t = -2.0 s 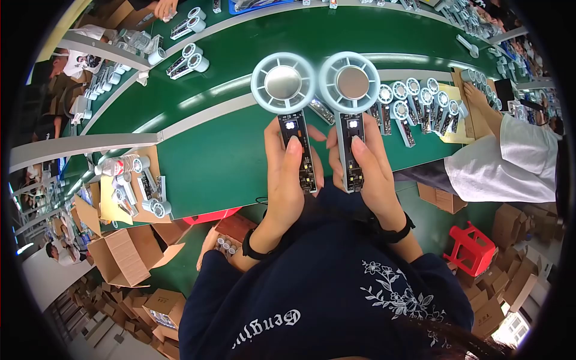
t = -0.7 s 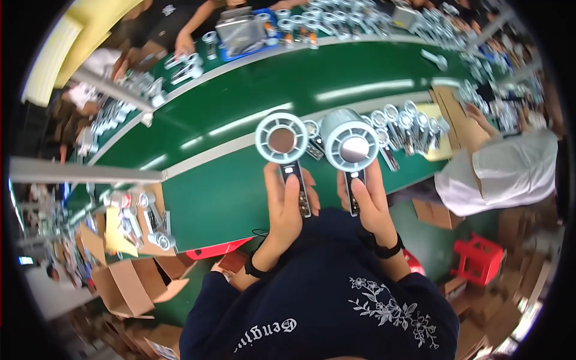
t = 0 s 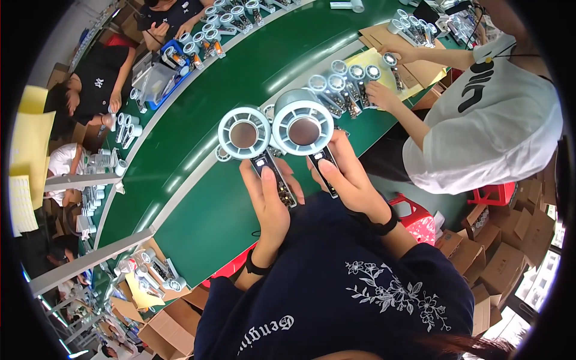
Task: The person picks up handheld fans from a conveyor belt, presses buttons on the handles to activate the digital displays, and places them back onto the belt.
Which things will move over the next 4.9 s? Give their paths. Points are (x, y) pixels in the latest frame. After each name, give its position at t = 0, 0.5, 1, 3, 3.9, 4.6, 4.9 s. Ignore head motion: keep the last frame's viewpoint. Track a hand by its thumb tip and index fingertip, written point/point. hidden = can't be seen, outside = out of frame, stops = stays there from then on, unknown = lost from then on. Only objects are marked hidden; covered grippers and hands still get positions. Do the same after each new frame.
light blue handheld fan: (254, 151) (328, 91) (358, 106) (347, 106) stops
light blue handheld fan: (311, 139) (339, 119) (367, 139) hidden (361, 97) stops
light blue handheld fan: (349, 5) (349, 5) (349, 5) (321, 31) (131, 224) (139, 278) (160, 275)
light blue handheld fan: (174, 283) (174, 283) (174, 283) hidden (200, 306) (210, 272) (202, 249)
left hand: (264, 168)/(260, 150) (317, 124)/(314, 118) (362, 132)/(356, 136) (361, 170)/(356, 160) (203, 281)/(213, 284) (223, 264)/(227, 260) (236, 242)/(237, 222)
right hand: (322, 162)/(313, 135) (353, 124)/(345, 113) (367, 150)/(369, 144) (308, 42)/(312, 33) (199, 200)/(188, 196) (238, 250)/(212, 217) (261, 239)/(233, 207)

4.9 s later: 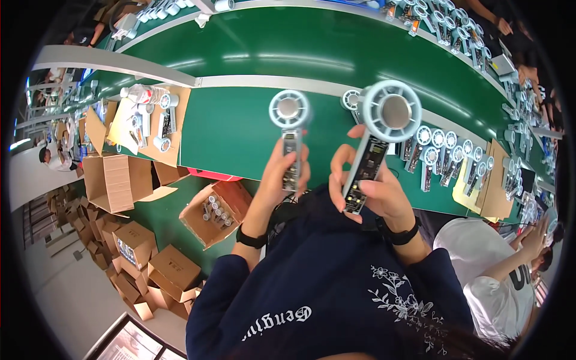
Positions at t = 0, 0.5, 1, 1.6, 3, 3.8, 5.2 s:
light blue handheld fan: (380, 139) (414, 143) (405, 143) (389, 138) (380, 139) (377, 141) (394, 130)
light blue handheld fan: (290, 130) (326, 127) (336, 125) (336, 119) (330, 123) (331, 125) (333, 105)
left hand: (290, 150)/(301, 134) (327, 159)/(334, 128) (333, 165)/(340, 131) (327, 160)/(333, 121) (324, 161)/(331, 133) (321, 152)/(334, 128) (323, 124)/(337, 109)
right hand: (361, 180)/(347, 126) (396, 175)/(382, 129) (386, 178)/(372, 135) (360, 179)/(354, 140) (360, 181)/(353, 152) (361, 170)/(346, 142) (386, 145)/(371, 141)

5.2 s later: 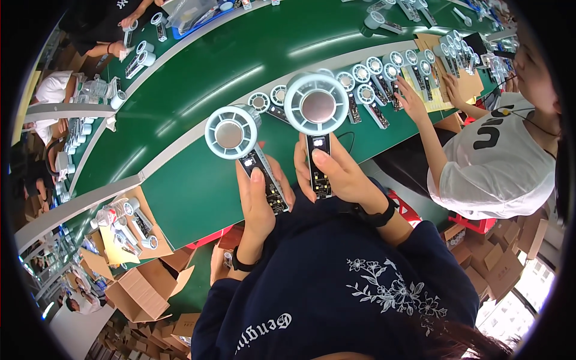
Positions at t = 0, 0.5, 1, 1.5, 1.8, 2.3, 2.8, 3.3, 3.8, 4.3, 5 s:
light blue handheld fan: (318, 126) (327, 129) (415, 110) (397, 73) (405, 75) (405, 75) (405, 75) (405, 75) (405, 75) (405, 75) hidden
light blue handheld fan: (245, 153) (259, 117) (236, 152) (253, 131) stops
light blue handheld fan: hidden outside outside outside outside outside outside (199, 145) (197, 209) (213, 196) (216, 195)
light blue handheld fan: (380, 23) (380, 23) (380, 23) (380, 23) (380, 23) (330, 29) (433, 96) (309, 206) (221, 207) (209, 205) (209, 208)
left hand: (254, 169)/(260, 140) (255, 131)/(272, 121) (251, 155)/(242, 154) (238, 125)/(231, 121) (274, 14)/(267, 7) (301, 16)/(290, 11) (320, 7)/(311, 10) (210, 177)/(228, 162) (219, 231)/(220, 197) (233, 225)/(231, 191) (237, 223)/(230, 190)
right hand: (318, 148)/(305, 150) (332, 157)/(322, 149) (334, 53)/(320, 54) (297, 57)/(280, 52) (352, 68)/(350, 52) (341, 58)/(336, 43) (266, 154)/(246, 161) (329, 220)/(321, 199) (279, 213)/(264, 189) (283, 203)/(268, 187) (281, 203)/(268, 186)

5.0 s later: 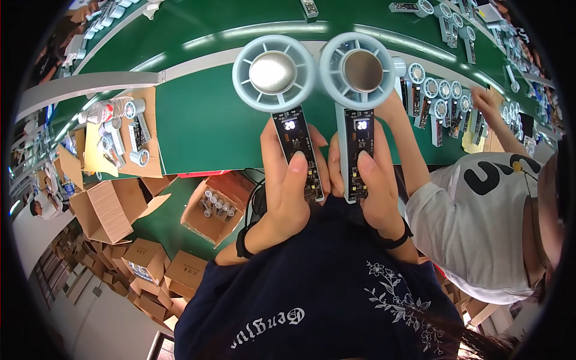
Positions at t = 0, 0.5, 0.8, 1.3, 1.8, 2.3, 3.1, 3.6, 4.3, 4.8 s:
light blue handheld fan: (284, 106) (280, 108) (278, 108) (276, 109) (278, 110) (280, 97) (294, 72) (283, 74) (304, 97) (313, 68)
light blue handheld fan: (358, 104) (355, 106) (352, 106) (350, 106) (351, 107) (348, 100) (380, 88) (357, 88) (368, 115) (357, 71)
left hand: (297, 152)/(292, 111) (296, 153)/(291, 109) (294, 153)/(291, 109) (291, 154)/(289, 113) (295, 153)/(293, 117) (279, 125)/(286, 100) (282, 94)/(290, 84) (275, 89)/(281, 90) (300, 149)/(291, 144) (267, 166)/(267, 161)
right hand: (365, 151)/(342, 128) (366, 153)/(342, 125) (359, 153)/(339, 123) (357, 153)/(337, 116) (356, 152)/(337, 118) (350, 127)/(335, 110) (374, 111)/(363, 98) (358, 103)/(352, 104) (375, 150)/(366, 145) (371, 134)/(365, 126)

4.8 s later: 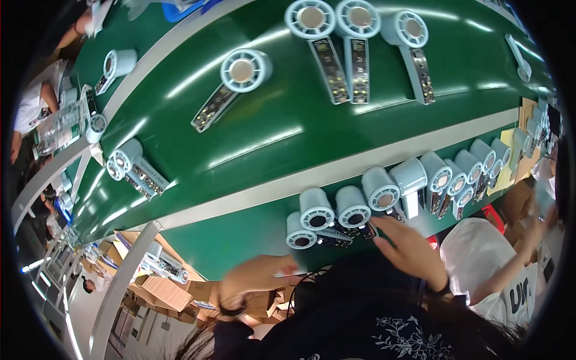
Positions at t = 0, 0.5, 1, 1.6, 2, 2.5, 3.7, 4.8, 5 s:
light blue handheld fan: (233, 85) (198, 97) (243, 200) (337, 264) (373, 286) (366, 306) (379, 279) (368, 276) (372, 263)
light blue handheld fan: (413, 49) (366, 42) (402, 134) (418, 235) (445, 245) (441, 254) (445, 244) (438, 242) (435, 228)
left hand: (294, 278)/(293, 266) (194, 118)/(185, 100) (253, 245)/(257, 208) (353, 306)/(361, 262) (386, 327)/(387, 285) (381, 344)/(377, 315) (391, 331)/(387, 297) (383, 319)/(386, 288) (383, 308)/(385, 273)
right hand: (381, 240)/(376, 222) (374, 85)/(392, 60) (432, 199)/(407, 189) (428, 283)/(417, 257) (446, 293)/(438, 273) (438, 306)/(427, 286) (445, 303)/(431, 279) (442, 290)/(432, 272) (442, 273)/(435, 256)

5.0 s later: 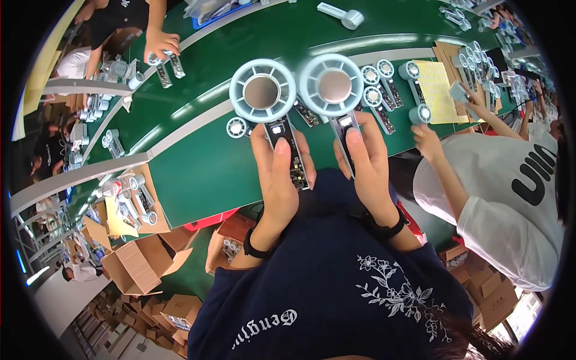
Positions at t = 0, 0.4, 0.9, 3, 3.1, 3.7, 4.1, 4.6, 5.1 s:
light blue handheld fan: (272, 117) (281, 99) (358, 85) hidden hidden hidden hidden hidden hidden
light blue handheld fan: (337, 108) (371, 99) (418, 99) hidden hidden hidden hidden hidden hidden
light blue handheld fan: (342, 15) (342, 15) (342, 15) (198, 210) (205, 206) (229, 187) (236, 180) (231, 173) (228, 155)
light blue handheld fan: (146, 212) (146, 212) (146, 212) (146, 212) (146, 212) (164, 211) (178, 215) (227, 185) (207, 165)
left hand: (279, 140)/(281, 118) (289, 116)/(288, 100) (360, 97)/(356, 92) (197, 229)/(199, 185) (187, 209)/(191, 173) (173, 204)/(161, 208) (186, 207)/(175, 206) (235, 200)/(235, 197) (217, 173)/(227, 163)
right hand: (352, 131)/(341, 122) (377, 117)/(380, 107) (419, 112)/(411, 112) (259, 232)/(247, 213) (251, 230)/(240, 213) (247, 203)/(244, 193) (254, 197)/(252, 188) (249, 187)/(248, 181) (258, 167)/(248, 159)

